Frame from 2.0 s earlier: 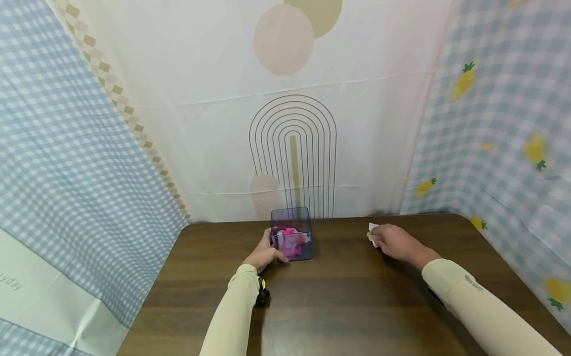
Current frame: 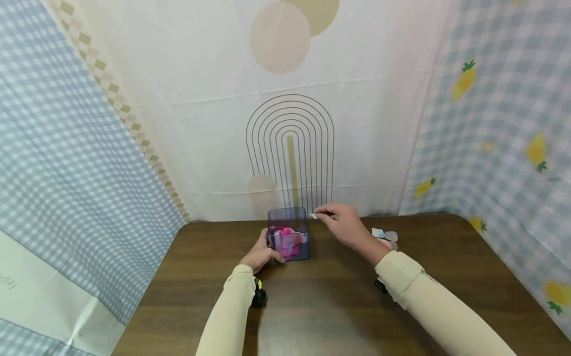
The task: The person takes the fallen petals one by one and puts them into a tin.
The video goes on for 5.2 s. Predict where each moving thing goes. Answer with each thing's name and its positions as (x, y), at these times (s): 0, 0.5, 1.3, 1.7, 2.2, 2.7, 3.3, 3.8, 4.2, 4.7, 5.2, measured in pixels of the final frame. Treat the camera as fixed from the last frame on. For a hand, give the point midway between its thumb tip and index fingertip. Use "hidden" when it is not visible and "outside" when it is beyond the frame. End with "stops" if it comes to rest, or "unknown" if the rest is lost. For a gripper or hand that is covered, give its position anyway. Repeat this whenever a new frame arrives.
cream petal: (313, 216) (289, 220) (285, 225) (286, 229) stops
pink petal: (386, 243) (386, 243) (386, 243) (386, 243) (386, 243) (386, 243) (386, 243) (376, 247) (375, 246) (377, 247) (344, 218)
right hand: (316, 214) (291, 218) (287, 222) (285, 223) (285, 222) (311, 211) (379, 235) (382, 252) (378, 248) (381, 249) (346, 219)

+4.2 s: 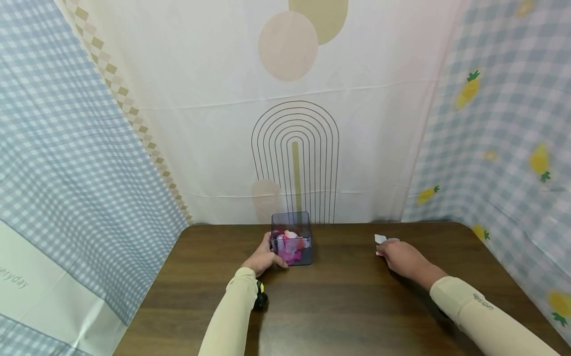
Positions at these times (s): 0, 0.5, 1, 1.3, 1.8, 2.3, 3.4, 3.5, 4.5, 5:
pink petal: (379, 252) (381, 252) (348, 223) (312, 218) (298, 218) (291, 219) (301, 247) stops
right hand: (381, 255) (384, 255) (350, 224) (316, 218) (300, 218) (291, 218) (290, 223) (290, 222) (373, 227) (380, 242)

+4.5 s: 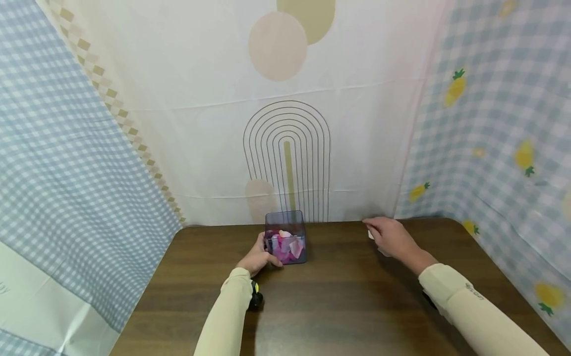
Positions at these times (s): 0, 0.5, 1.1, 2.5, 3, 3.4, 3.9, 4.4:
blue-white petal: (370, 234) (371, 235) (369, 234) (364, 231) (317, 220) (308, 222) (285, 220) (283, 222)
right hand: (366, 224) (374, 239) (374, 239) (369, 235) (325, 224) (316, 226) (295, 226) (290, 225)

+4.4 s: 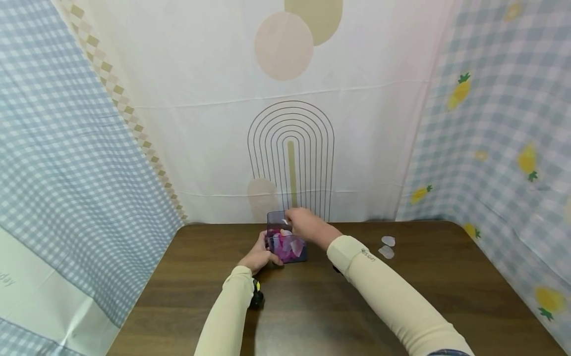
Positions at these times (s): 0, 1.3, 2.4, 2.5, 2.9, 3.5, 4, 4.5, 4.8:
translucent grey petal: (386, 252) (386, 252) (386, 252) (386, 252) (381, 249) (366, 230) (307, 217) (290, 220) (285, 223)
right hand: (292, 225) (290, 222) (382, 252) (383, 254) (384, 254) (369, 234) (313, 218) (295, 222) (288, 224)

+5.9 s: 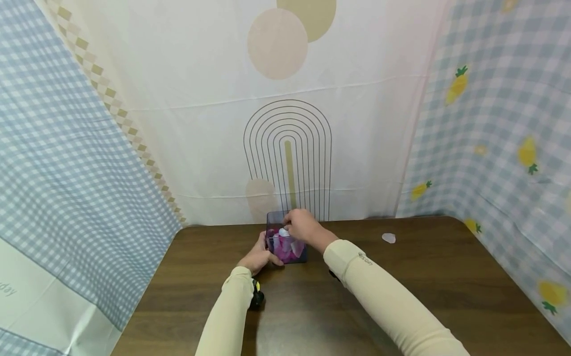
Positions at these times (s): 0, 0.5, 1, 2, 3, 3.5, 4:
pale lavender petal: (389, 237) (389, 237) (389, 237) (387, 236) (371, 235) (324, 225) (294, 221)
right hand: (286, 225) (286, 222) (336, 225) (389, 243) (373, 237) (327, 227) (297, 224)

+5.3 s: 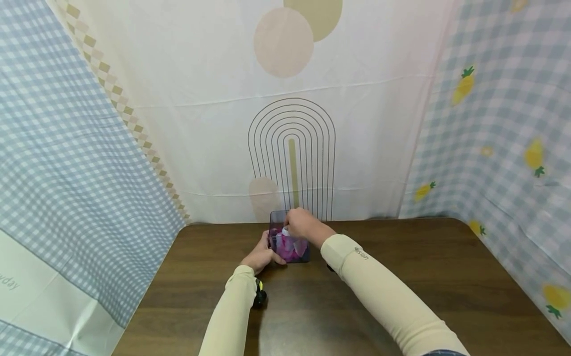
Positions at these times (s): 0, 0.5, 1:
right hand: (288, 228) (300, 217) (353, 242)

